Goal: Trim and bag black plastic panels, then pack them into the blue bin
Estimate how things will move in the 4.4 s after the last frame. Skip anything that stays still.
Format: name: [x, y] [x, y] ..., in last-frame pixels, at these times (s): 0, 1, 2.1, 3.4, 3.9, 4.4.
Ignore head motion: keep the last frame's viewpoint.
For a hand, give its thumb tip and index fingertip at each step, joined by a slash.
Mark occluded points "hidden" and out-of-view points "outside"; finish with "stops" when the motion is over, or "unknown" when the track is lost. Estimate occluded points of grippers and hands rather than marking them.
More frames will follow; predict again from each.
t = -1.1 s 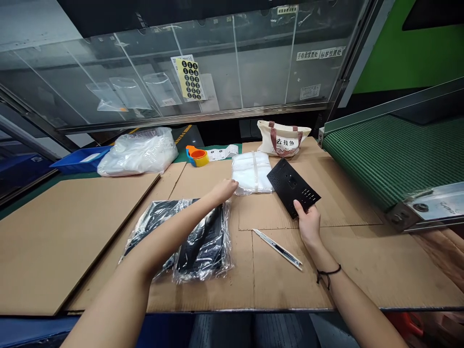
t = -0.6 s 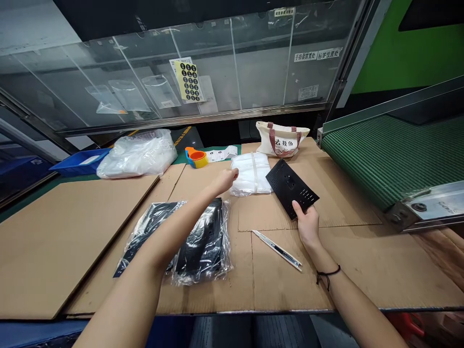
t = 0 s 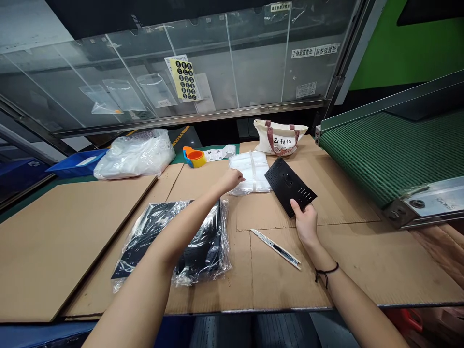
black perforated plastic panel: [290, 188] [276, 187] [269, 193] [272, 248] [292, 252] [304, 272]
clear plastic bag: hidden hidden [246, 184] [247, 192] [254, 184] [274, 195]
left hand: [245, 181]/[242, 178] [249, 180]/[246, 179] [249, 177]/[247, 175] [245, 200]/[248, 202] [249, 174]/[249, 179] [285, 206]/[268, 211]
right hand: [292, 199]/[291, 196] [281, 208]/[281, 213] [274, 212]/[276, 218] [294, 269]/[291, 269] [310, 282]/[306, 275] [331, 301]/[327, 293]

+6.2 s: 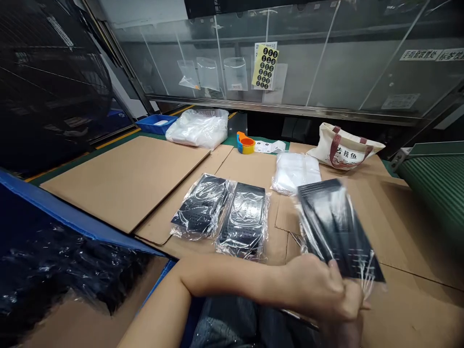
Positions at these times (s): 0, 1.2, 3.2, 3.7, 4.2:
black perforated plastic panel: [336, 230] [250, 214] [201, 197] stops
clear plastic bag: [336, 232] [249, 216] [202, 198] stops
black perforated plastic panel: hidden hidden hidden outside [361, 223]
left hand: [373, 307]/[336, 287] [233, 253]/[242, 251] unknown
right hand: [329, 262]/[319, 261] [241, 273]/[220, 261] unknown

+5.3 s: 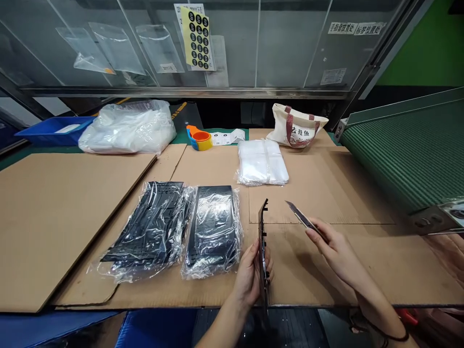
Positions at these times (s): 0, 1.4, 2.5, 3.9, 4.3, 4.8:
black perforated plastic panel: [263, 256] [260, 260] [257, 264] stops
silver utility knife: [306, 221] [282, 214] [281, 219] stops
right hand: [304, 231]/[297, 228] [291, 220]/[279, 210] [293, 225]/[281, 213] stops

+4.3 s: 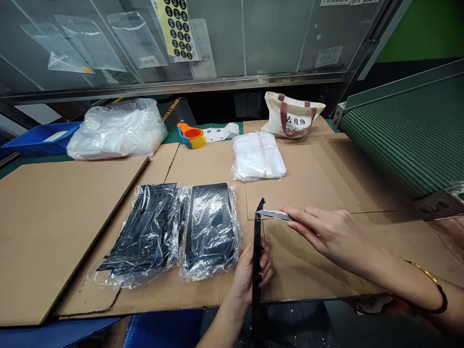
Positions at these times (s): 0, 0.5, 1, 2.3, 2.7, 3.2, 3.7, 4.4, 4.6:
black perforated plastic panel: [257, 263] [256, 263] [255, 263] [279, 231] [297, 246] [300, 258] [304, 250] [288, 255] [286, 255]
silver utility knife: [280, 216] [280, 216] [280, 226] hidden hidden hidden hidden hidden hidden
left hand: [257, 241]/[262, 248] [257, 242]/[263, 248] [257, 242]/[263, 247] [261, 244]/[261, 236] [240, 261]/[251, 255] [229, 258]/[242, 250] [234, 249]/[249, 246] [223, 250]/[225, 254] [224, 252]/[224, 248]

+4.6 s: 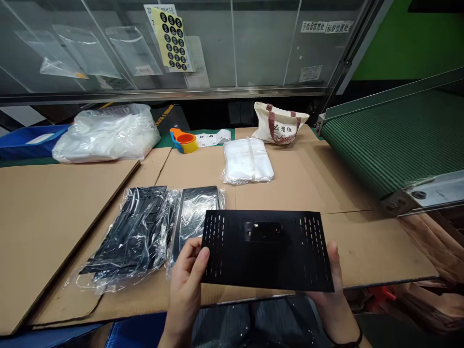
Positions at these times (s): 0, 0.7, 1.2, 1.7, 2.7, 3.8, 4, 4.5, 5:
black perforated plastic panel: [265, 248] [250, 259] [248, 246] [249, 245] [258, 252] [299, 173] [292, 173] [267, 187] [288, 174]
left hand: [209, 247]/[210, 246] [184, 268]/[193, 223] [204, 262]/[183, 231] [207, 266]/[182, 236] [192, 283]/[180, 231] [240, 171]/[236, 170] [244, 170]/[241, 167] [238, 152]/[234, 151] [233, 154]/[230, 155]
right hand: [333, 239]/[303, 241] [300, 255]/[295, 236] [279, 260]/[312, 222] [276, 259]/[311, 218] [284, 255]/[277, 242] [306, 188]/[303, 190] [300, 191]/[297, 192] [279, 208]/[279, 212] [295, 195]/[293, 192]

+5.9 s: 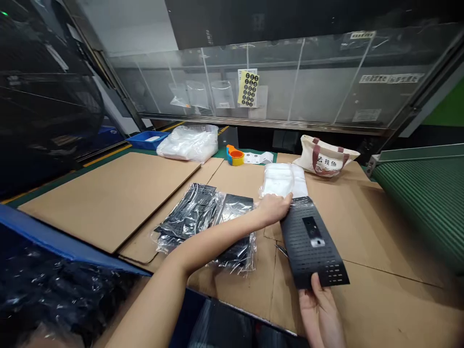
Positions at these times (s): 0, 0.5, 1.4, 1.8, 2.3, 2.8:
black perforated plastic panel: [312, 241] [313, 237] [311, 234] [309, 227] [295, 220] [282, 227]
clear plastic bag: [286, 191] [300, 204] [303, 216] [309, 227] [300, 225] [287, 231]
left hand: [284, 203]/[289, 196] [302, 218]/[306, 206] [318, 246]/[325, 231] [322, 274]/[342, 260] [289, 270]/[284, 226] [273, 258]/[278, 262]
right hand: [315, 272]/[314, 265] [311, 271]/[314, 265] [308, 268]/[307, 263] [314, 263]/[306, 262] [304, 263]/[301, 243] [304, 267]/[288, 249]

